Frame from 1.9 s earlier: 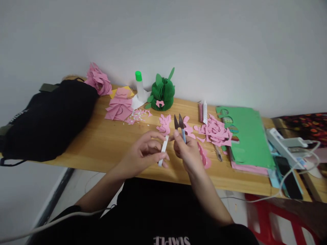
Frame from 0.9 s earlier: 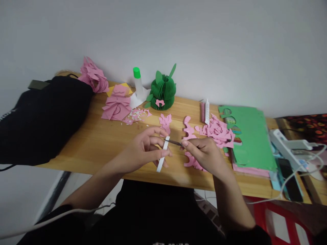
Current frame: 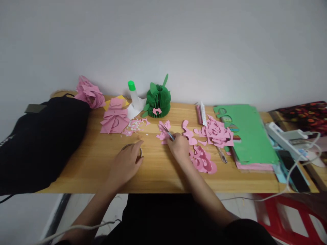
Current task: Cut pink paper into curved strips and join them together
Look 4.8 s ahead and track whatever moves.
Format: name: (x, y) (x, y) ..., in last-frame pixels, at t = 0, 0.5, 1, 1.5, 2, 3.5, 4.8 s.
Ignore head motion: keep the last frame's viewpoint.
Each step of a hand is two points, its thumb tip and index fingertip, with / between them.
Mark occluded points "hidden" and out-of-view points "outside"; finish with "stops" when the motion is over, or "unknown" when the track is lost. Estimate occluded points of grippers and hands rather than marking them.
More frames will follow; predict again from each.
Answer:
blue-handled thread snips: (170, 135) (169, 133) (192, 131) (197, 140) (188, 151) stops
wavy pink paper strip: (163, 136) (163, 136) (167, 135) (168, 150) (171, 159) stops
small piece of white tape: hidden hidden hidden hidden (171, 163) (178, 139) (180, 141)
left hand: (139, 155)/(144, 143) (157, 151)/(162, 148) (162, 144)/(167, 143) (163, 160)/(168, 157) (170, 170)/(171, 164) (177, 140)/(175, 142) (180, 141)/(176, 143)
right hand: (168, 138)/(170, 139) (166, 138)/(167, 135) (186, 134)/(184, 135) (191, 143)/(189, 144) (182, 156)/(180, 159) (191, 154)/(182, 162) (193, 154)/(184, 166)

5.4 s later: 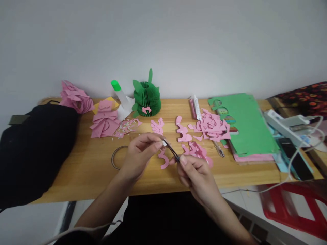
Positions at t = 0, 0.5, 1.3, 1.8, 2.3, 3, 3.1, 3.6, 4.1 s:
blue-handled thread snips: (174, 152) (193, 140) (170, 160) (168, 140) (165, 139) (166, 139) (168, 139) (167, 139) (175, 139)
left hand: (163, 143)/(159, 145) (165, 156)/(163, 148) (156, 166)/(159, 143) (147, 156)/(154, 151) (149, 158)/(152, 155) (155, 169)/(157, 156) (156, 169)/(157, 156) (156, 165)/(158, 151) (157, 148)/(161, 149)
right hand: (181, 155)/(172, 169) (180, 150)/(177, 149) (167, 166)/(169, 172) (160, 145)/(163, 150) (157, 145)/(158, 147) (159, 145)/(159, 147) (160, 144)/(160, 147) (162, 145)/(163, 144) (163, 146)/(165, 152)

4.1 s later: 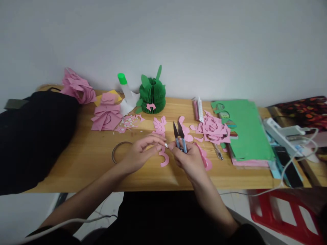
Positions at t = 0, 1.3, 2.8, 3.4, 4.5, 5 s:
blue-handled thread snips: (180, 138) (182, 147) (179, 147) (193, 145) (174, 147) (171, 148)
small piece of white tape: (166, 145) (173, 131) (171, 134) (165, 146) hidden hidden
left hand: (161, 146)/(164, 147) (171, 133)/(170, 135) (170, 138)/(170, 138) (161, 150)/(158, 139) (159, 173)/(165, 168) (157, 172)/(162, 164)
right hand: (168, 144)/(168, 150) (191, 145)/(176, 158) (184, 145)/(176, 161) (195, 147)/(180, 158) (166, 153)/(166, 156) (165, 153)/(164, 157)

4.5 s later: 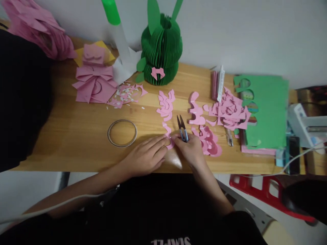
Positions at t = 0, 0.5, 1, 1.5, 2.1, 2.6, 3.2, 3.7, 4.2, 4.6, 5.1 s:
blue-handled thread snips: (182, 130) (179, 131) (177, 133) (187, 130) (188, 140) (173, 143) (169, 142) (173, 141) (166, 144) (162, 153) (176, 159)
thin roll of white tape: (122, 133) (122, 133) (122, 133) (122, 133) (122, 133) (122, 133) (122, 133) (122, 133) (122, 133) (121, 133) (146, 147)
left hand: (163, 158)/(170, 152) (162, 156)/(166, 147) (160, 158)/(165, 150) (155, 150)/(169, 140) (154, 154)/(168, 146) (155, 159)/(163, 151) (158, 159)/(164, 151) (158, 159)/(163, 151) (156, 157)/(165, 150) (127, 153)/(130, 142) (144, 160)/(143, 158)
right hand: (172, 136)/(171, 139) (171, 136)/(169, 140) (171, 137)/(170, 140) (176, 135)/(175, 138) (175, 147)/(174, 151) (166, 148)/(166, 150) (167, 148)/(169, 152) (169, 148)/(173, 153) (168, 149)/(167, 150) (169, 160)/(166, 156) (171, 165)/(170, 171)

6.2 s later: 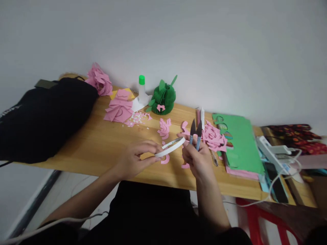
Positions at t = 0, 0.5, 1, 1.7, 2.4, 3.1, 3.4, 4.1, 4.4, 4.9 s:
blue-handled thread snips: (195, 135) (199, 138) (196, 140) (182, 145) (181, 146) (179, 142) (178, 142) (183, 143) (177, 142) (181, 139)
thin roll of white tape: (170, 147) (169, 155) (175, 153) (172, 153) (170, 156) (144, 145) (146, 146) (143, 164) (141, 148) (140, 147)
small piece of white tape: hidden hidden hidden hidden hidden hidden (150, 144) (158, 144) (162, 144) (169, 144)
left hand: (162, 156)/(163, 159) (166, 171)/(168, 165) (174, 165)/(176, 150) (177, 152)/(173, 140) (175, 156)/(174, 145) (148, 151)/(150, 138) (153, 149)/(154, 142) (140, 154)/(148, 145) (143, 142)/(147, 136) (166, 150)/(169, 142)
right hand: (183, 139)/(179, 135) (179, 145)/(176, 141) (179, 145)/(177, 143) (188, 148)/(180, 151) (185, 149)/(180, 154) (182, 143)/(178, 146) (181, 138)/(168, 147) (177, 145)/(174, 146) (170, 144)/(168, 145) (170, 144)/(169, 143)

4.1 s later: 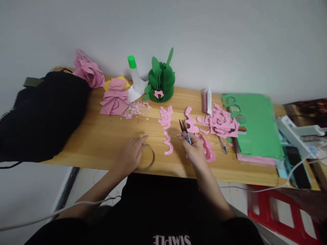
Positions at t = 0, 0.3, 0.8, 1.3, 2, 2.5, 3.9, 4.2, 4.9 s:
blue-handled thread snips: (185, 133) (179, 133) (182, 129) (184, 129) (190, 129) (193, 128) (178, 136) (178, 138) (177, 152)
thin roll of white tape: (144, 157) (140, 141) (137, 140) stops
small piece of white tape: (157, 136) (161, 136) (168, 135) (172, 134) (174, 135) (176, 135) (172, 128) (169, 124) (171, 146)
left hand: (141, 147)/(149, 137) (142, 135)/(146, 128) (165, 143)/(169, 134) (169, 142)/(172, 131) (173, 136)/(173, 137) (173, 135)/(172, 137) (172, 129)/(170, 130) (170, 127)/(166, 127) (173, 145)/(171, 135)
right hand: (179, 136)/(176, 137) (171, 135)/(169, 136) (169, 135)/(169, 134) (173, 134)/(174, 135) (174, 138)/(177, 140) (177, 137)/(178, 140) (183, 138)/(175, 150) (186, 142)/(175, 155) (182, 154)/(181, 166)

